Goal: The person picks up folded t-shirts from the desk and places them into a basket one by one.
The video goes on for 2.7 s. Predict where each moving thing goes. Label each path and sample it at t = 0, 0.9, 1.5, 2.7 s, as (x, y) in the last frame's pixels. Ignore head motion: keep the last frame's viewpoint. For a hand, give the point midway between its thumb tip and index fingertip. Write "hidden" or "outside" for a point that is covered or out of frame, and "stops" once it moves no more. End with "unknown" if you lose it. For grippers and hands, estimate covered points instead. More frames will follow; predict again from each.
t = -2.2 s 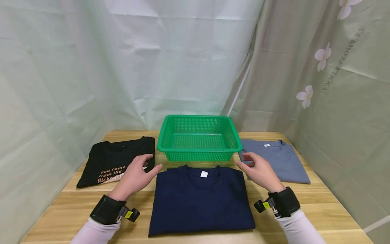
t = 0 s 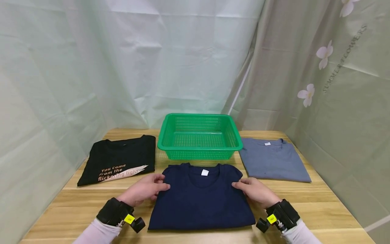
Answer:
navy blue folded t-shirt: (202, 196) (203, 194) (205, 189) (205, 171)
left hand: (161, 183) (157, 182) (154, 176) (153, 158)
right hand: (230, 188) (235, 180) (242, 176) (238, 157)

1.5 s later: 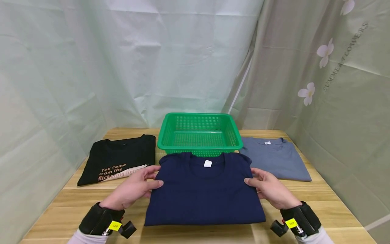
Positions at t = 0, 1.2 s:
navy blue folded t-shirt: (205, 188) (205, 170)
left hand: (154, 175) (153, 158)
right hand: (242, 175) (238, 156)

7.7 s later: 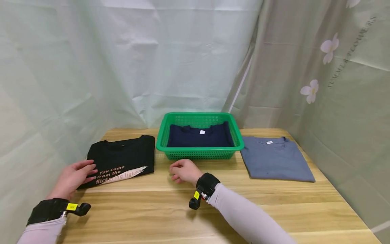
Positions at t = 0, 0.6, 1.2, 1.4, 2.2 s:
left hand: (85, 162) (75, 167) (80, 171) (80, 171) (79, 175)
right hand: (163, 170) (154, 167) (143, 172) (143, 171) (147, 181)

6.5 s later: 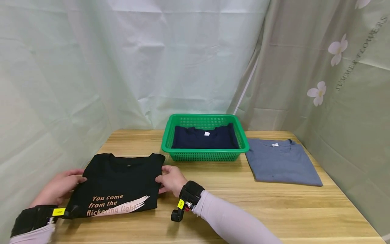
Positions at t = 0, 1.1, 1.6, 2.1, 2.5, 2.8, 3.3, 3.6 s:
black printed folded t-shirt: (118, 184) (109, 173) (117, 164) (129, 159) (141, 156) (154, 155) (168, 154) hidden
right hand: (150, 174) (145, 161) (152, 151) (162, 146) (174, 144) (184, 144) (197, 142) unknown

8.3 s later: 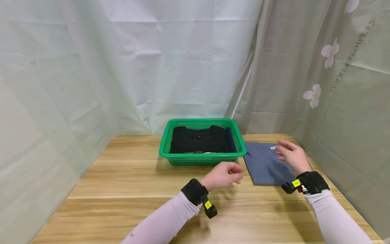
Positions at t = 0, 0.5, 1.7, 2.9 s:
left hand: (237, 175) (239, 181) (251, 180) (250, 189)
right hand: (271, 143) (289, 151) (299, 168) (302, 176)

